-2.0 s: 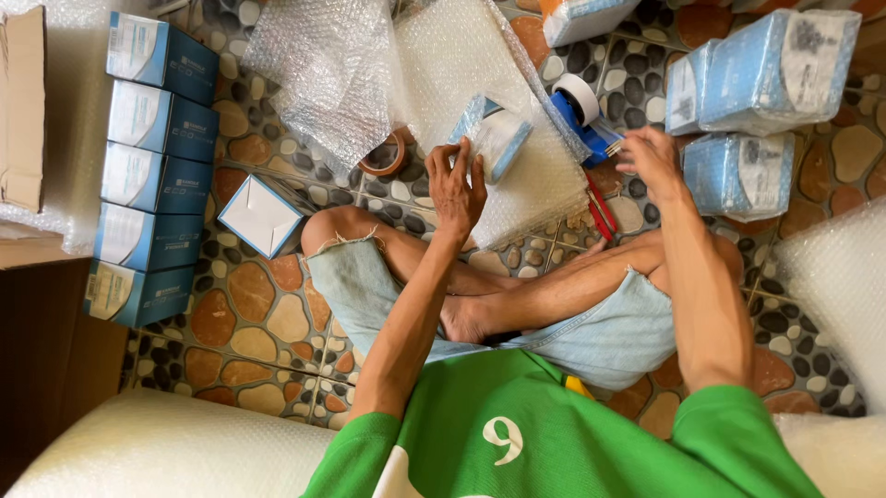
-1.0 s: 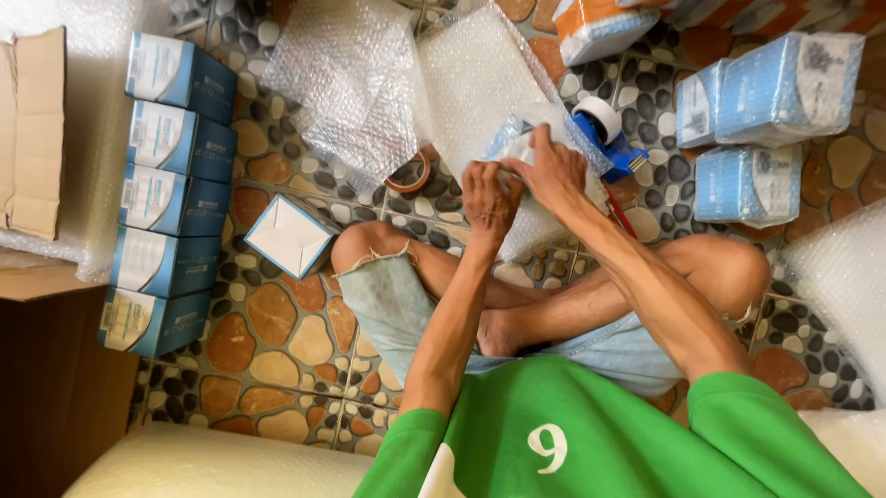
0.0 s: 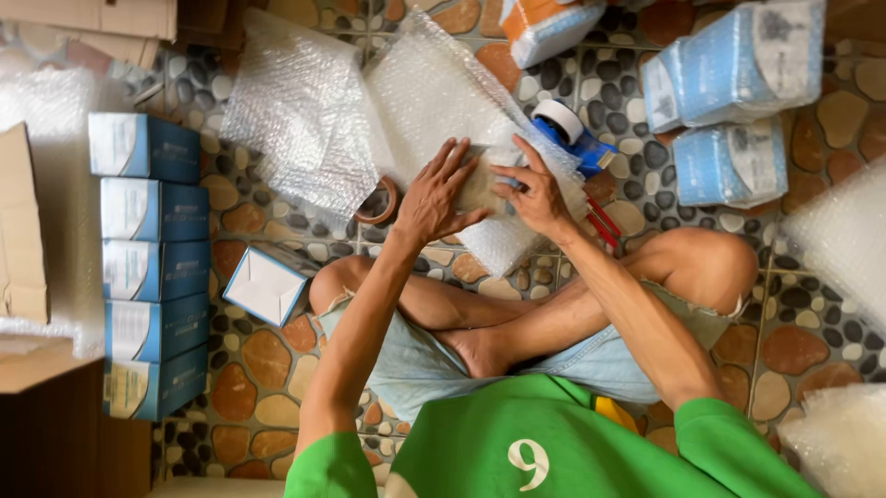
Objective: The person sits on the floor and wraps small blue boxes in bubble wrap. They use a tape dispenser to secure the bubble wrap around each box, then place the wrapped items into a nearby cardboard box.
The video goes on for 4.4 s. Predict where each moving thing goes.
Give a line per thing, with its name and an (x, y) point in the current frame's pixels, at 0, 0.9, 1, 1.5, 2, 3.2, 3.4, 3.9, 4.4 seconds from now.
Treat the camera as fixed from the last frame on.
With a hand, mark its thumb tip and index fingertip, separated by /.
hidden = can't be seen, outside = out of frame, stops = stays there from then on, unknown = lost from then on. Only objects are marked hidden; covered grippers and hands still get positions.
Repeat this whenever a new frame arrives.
small blue box in bubble wrap: (490, 180) (488, 175) (488, 175) (481, 184) (485, 176) (484, 185) (486, 182) (500, 175) (677, 174)
left hand: (491, 209)/(478, 161) (500, 206)/(475, 162) (500, 205)/(474, 161) (499, 210)/(472, 167) (451, 174)/(461, 137) (461, 167)/(457, 173) (459, 175)/(460, 174) (491, 219)/(483, 152) (530, 228)/(503, 173)
right hand: (495, 184)/(493, 165) (631, 165)/(636, 166) (619, 164)/(626, 162) (480, 167)/(513, 157) (596, 139)/(602, 122) (467, 191)/(459, 147) (466, 187)/(473, 123) (544, 185)/(541, 127) (666, 220)/(734, 111)

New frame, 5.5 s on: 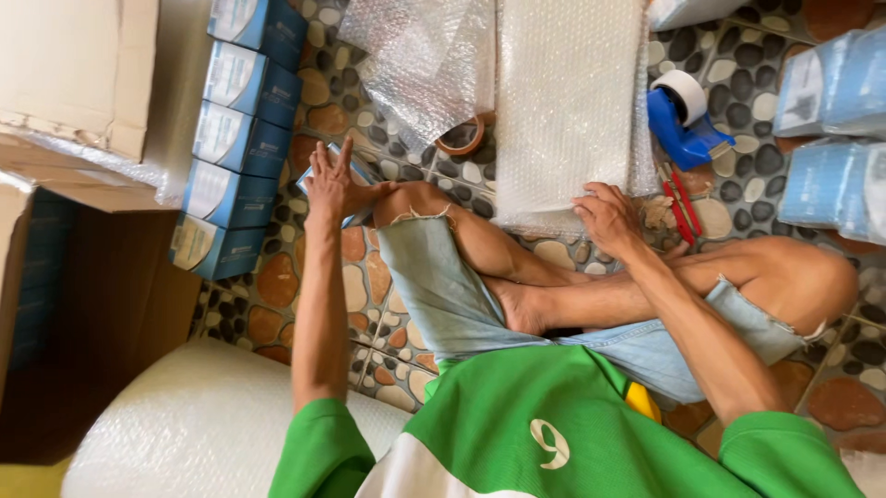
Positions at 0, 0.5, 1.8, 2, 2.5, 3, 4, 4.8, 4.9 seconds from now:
small blue and white box: (341, 183) (330, 169) (580, 97) (578, 98) (581, 92) (580, 88) (589, 85) (579, 91) (583, 88)
bubble wrap sheet: (568, 111) (560, 113) (575, 60) (574, 60) (576, 51) (572, 52) (581, 59) (573, 58) (579, 53)
left hand: (398, 191)/(348, 140) (353, 192)/(305, 146) (603, 144)/(550, 106) (578, 150)/(566, 66) (520, 96)/(520, 87) (585, 144)/(597, 105) (581, 141)/(599, 100) (582, 133)/(592, 103) (584, 132)/(595, 101)
right hand: (576, 208)/(573, 204) (574, 220)/(573, 217) (572, 217)/(577, 217) (575, 219)/(578, 217) (603, 90)/(606, 92) (605, 10)/(603, 10) (610, 95)/(601, 97) (722, 138)/(732, 132) (725, 135)/(730, 129)

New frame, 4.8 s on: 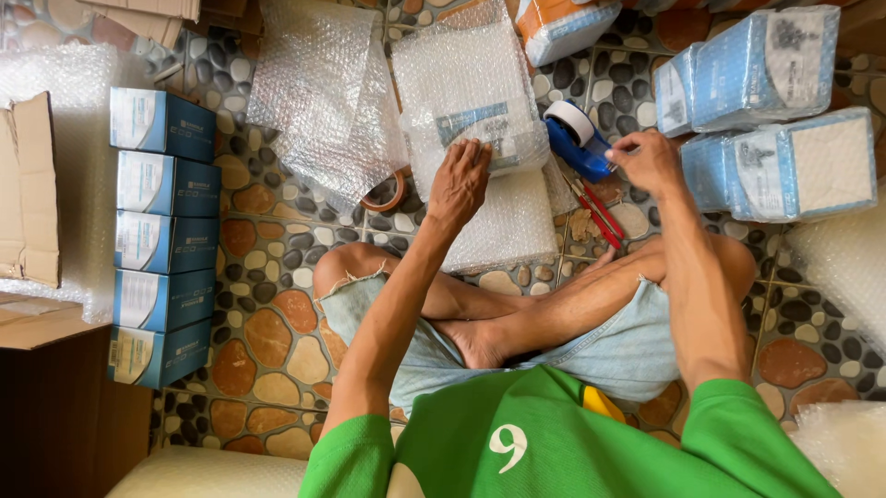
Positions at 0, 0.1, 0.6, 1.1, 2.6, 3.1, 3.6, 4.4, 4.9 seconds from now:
small blue and white box: (476, 137) (478, 134) (473, 137) (474, 136) (466, 160) (465, 167) (464, 165) (462, 165) (452, 161)
blue tape dispenser: (576, 141) (576, 141) (576, 141) (576, 141) (576, 141) (576, 141) (571, 115) stops
bubble wrap sheet: (465, 108) (469, 104) (465, 109) (460, 104) (465, 158) (465, 165) (463, 163) (461, 163) (449, 159)
left hand: (487, 173)/(489, 146) (489, 173)/(491, 145) (485, 172)/(487, 146) (487, 172)/(479, 148) (455, 183)/(439, 170) (450, 181)/(441, 172) (450, 179)/(442, 172) (444, 179)/(437, 172) (444, 185)/(431, 174)
right hand: (610, 155)/(617, 149) (611, 153)/(614, 146) (616, 169)/(628, 170) (480, 115)/(493, 118) (479, 204)/(462, 167) (594, 159)/(615, 130) (566, 158)/(595, 138) (563, 166)/(572, 165) (441, 169)/(468, 156)

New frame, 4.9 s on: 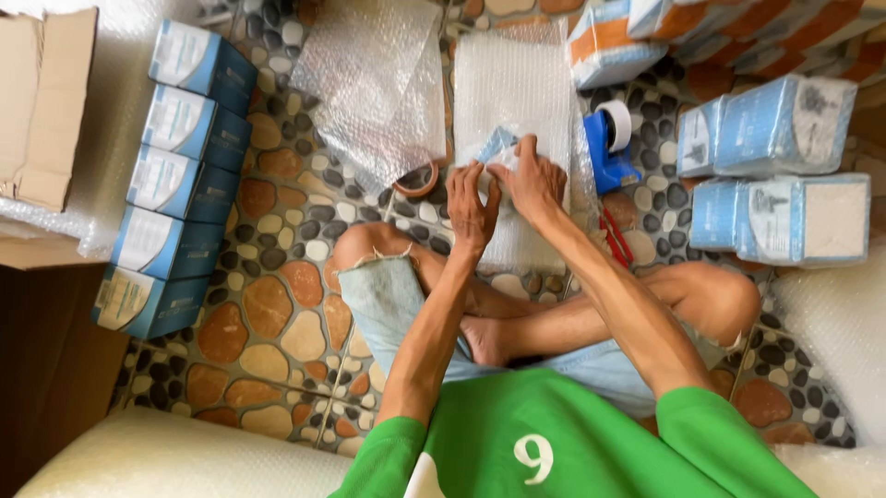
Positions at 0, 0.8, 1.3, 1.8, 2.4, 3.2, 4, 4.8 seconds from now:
small blue and white box: (501, 158) (508, 169) (513, 171) (520, 171) (526, 170) (522, 168) (513, 207) (537, 168)
bubble wrap sheet: (501, 155) (508, 167) (514, 169) (520, 168) (526, 167) (522, 166) (520, 206) (538, 166)
left hand: (491, 179)/(483, 165) (509, 141)/(516, 137) (501, 205)/(512, 148) (523, 204)/(510, 156) (530, 202)/(511, 158) (533, 218)/(541, 137) (528, 167)/(495, 168) (508, 175)/(497, 161)
right hand: (491, 164)/(518, 156) (520, 175)/(525, 148) (626, 164)/(639, 153) (645, 174)/(651, 167) (637, 197)/(645, 198) (587, 198)/(597, 187) (564, 177)/(559, 200) (535, 196)/(546, 167)

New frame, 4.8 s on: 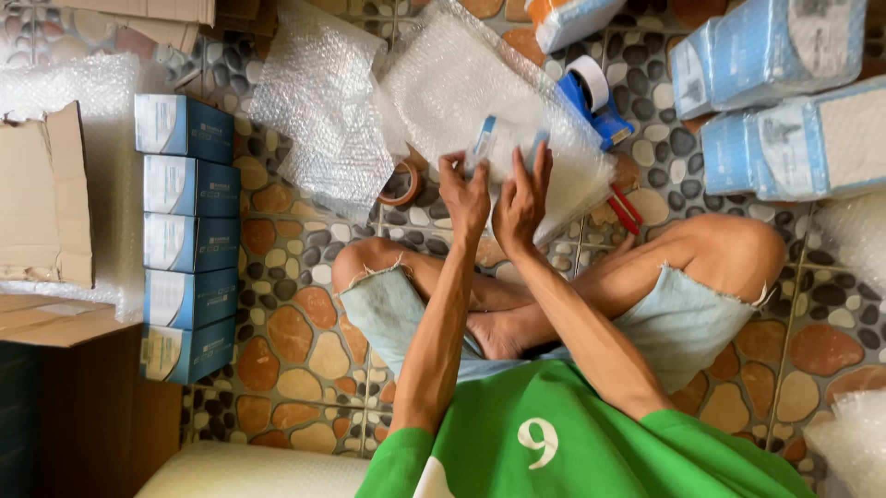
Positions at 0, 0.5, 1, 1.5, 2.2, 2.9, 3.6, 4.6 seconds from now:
small blue and white box: (507, 152) (510, 163) (520, 162) (516, 163) (519, 163) (525, 159) (530, 144) hidden
bubble wrap sheet: (507, 149) (510, 159) (520, 156) (516, 161) (519, 160) (524, 155) (531, 141) hidden
left hand: (477, 166)/(464, 154) (513, 189)/(504, 170) (520, 198)/(513, 167) (520, 203)/(507, 182) (506, 185)/(506, 164) (505, 189)/(508, 140) (502, 135)/(466, 107) (465, 233)/(458, 200)
right hand: (511, 181)/(515, 149) (525, 175)/(507, 137) (517, 118)/(519, 116) (600, 117)/(603, 106) (620, 155)/(631, 157) (489, 161)/(528, 137) (516, 185)/(559, 119) (519, 250)/(508, 205)

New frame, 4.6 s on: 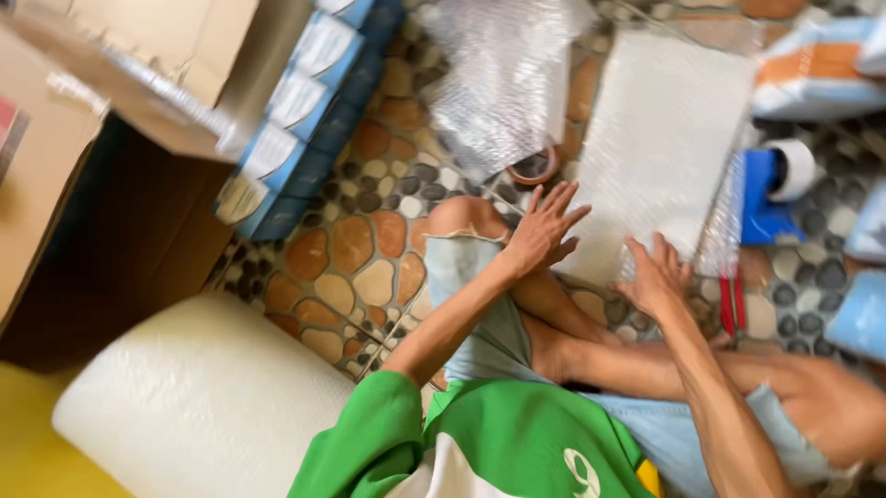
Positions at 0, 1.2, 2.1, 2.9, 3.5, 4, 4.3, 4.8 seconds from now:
small blue and white box: (357, 8) (482, 26) (621, 191) (712, 296) (774, 318) (639, 225) (658, 245) (759, 251)
row of four blue and white boxes: (293, 133) (387, 157) (458, 130) stops
crinkled bubble wrap sheet: (501, 80) (501, 80) hidden (648, 84) (628, 239) (641, 185) (647, 159) (647, 159)
left hand: (574, 243)/(589, 209) (318, 238)/(318, 234) (601, 272)/(545, 177) (628, 149)/(627, 146) (706, 259)/(690, 276) unknown
right hand: (613, 285)/(628, 238) (475, 31)/(492, 13) (619, 211)/(672, 172) (716, 310)/(802, 280) (808, 380)/outside (643, 251)/(712, 193) (662, 268)/(727, 211) (740, 298)/(860, 231)

